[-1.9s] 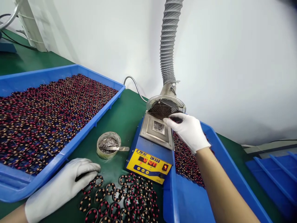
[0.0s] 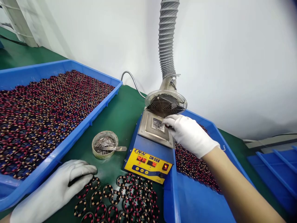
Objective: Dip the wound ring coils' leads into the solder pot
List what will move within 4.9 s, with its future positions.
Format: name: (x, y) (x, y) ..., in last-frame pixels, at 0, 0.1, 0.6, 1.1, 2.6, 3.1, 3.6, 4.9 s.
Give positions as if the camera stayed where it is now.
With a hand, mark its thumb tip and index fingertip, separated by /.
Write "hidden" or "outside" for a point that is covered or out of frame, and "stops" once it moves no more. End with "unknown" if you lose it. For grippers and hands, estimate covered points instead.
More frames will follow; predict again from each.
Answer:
wound ring coil: (167, 125) (168, 125) (165, 128) (187, 113) hidden hidden hidden hidden
right hand: (169, 127)/(162, 126) (170, 127)/(163, 126) (168, 129)/(160, 129) (179, 115)/(178, 108) (249, 202)/(255, 200) unknown

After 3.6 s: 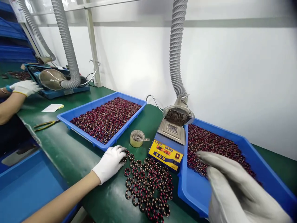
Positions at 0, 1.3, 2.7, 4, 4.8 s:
wound ring coil: (124, 155) (187, 153) (180, 152) (184, 155) (189, 151)
left hand: (123, 160)/(126, 158) (190, 158)/(192, 145) (174, 138)/(179, 141) (179, 154)/(186, 148) (172, 137)/(172, 130)
right hand: (207, 168)/(206, 160) (193, 159)/(193, 153) (188, 152)/(185, 142) (192, 156)/(186, 145) (180, 154)/(195, 154)

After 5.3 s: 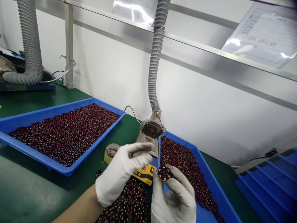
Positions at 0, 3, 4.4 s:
wound ring coil: (164, 173) (163, 133) (152, 143)
left hand: (156, 157)/(153, 149) (106, 165)/(101, 175) (109, 169)/(103, 180)
right hand: (155, 174)/(167, 182) (161, 130)/(161, 130) (153, 143)/(148, 142)

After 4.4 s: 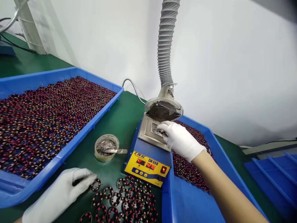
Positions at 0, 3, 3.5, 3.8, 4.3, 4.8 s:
left hand: (98, 177)/(91, 191) (83, 189)/(86, 181) (88, 204)/(89, 201) unknown

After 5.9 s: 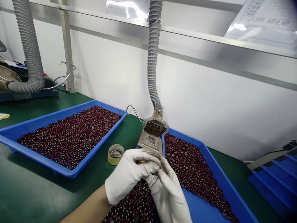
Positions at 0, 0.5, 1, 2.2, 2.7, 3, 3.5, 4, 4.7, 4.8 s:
wound ring coil: (157, 170) (158, 166) (158, 169) (161, 166) (158, 168) (158, 169) (158, 169) (160, 162) (156, 168) (156, 167)
left hand: (162, 164)/(161, 163) (164, 182)/(169, 162) (153, 159)/(155, 153) (159, 175)/(168, 159) (151, 160)/(152, 150) (149, 157)/(150, 151) (149, 161)/(154, 161) (148, 154)/(150, 154) (157, 157)/(154, 150) (152, 153)/(150, 148)
right hand: (161, 169)/(161, 157) (161, 167)/(162, 156) (163, 169)/(161, 158) (165, 162)/(162, 158) (163, 167)/(160, 158) (164, 169)/(160, 158) (165, 170)/(164, 158) (158, 165)/(166, 162) (150, 171)/(158, 175) (149, 172)/(157, 175)

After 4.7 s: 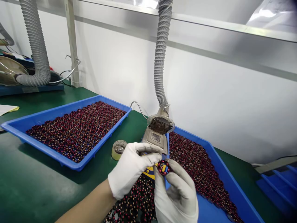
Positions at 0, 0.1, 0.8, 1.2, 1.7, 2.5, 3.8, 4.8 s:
wound ring coil: (163, 167) (163, 167) (160, 167) (161, 166) (169, 151) (162, 132) (174, 135) (163, 133)
left hand: (166, 157)/(162, 149) (161, 152)/(158, 146) (163, 154)/(160, 144) (159, 150)/(158, 142) (124, 170)/(128, 167) (110, 181)/(103, 189) unknown
right hand: (156, 170)/(167, 175) (155, 171)/(166, 176) (153, 172)/(164, 174) (154, 170)/(165, 173) (167, 151)/(170, 145) (155, 130)/(157, 132) (174, 134)/(175, 130) (155, 131)/(157, 132)

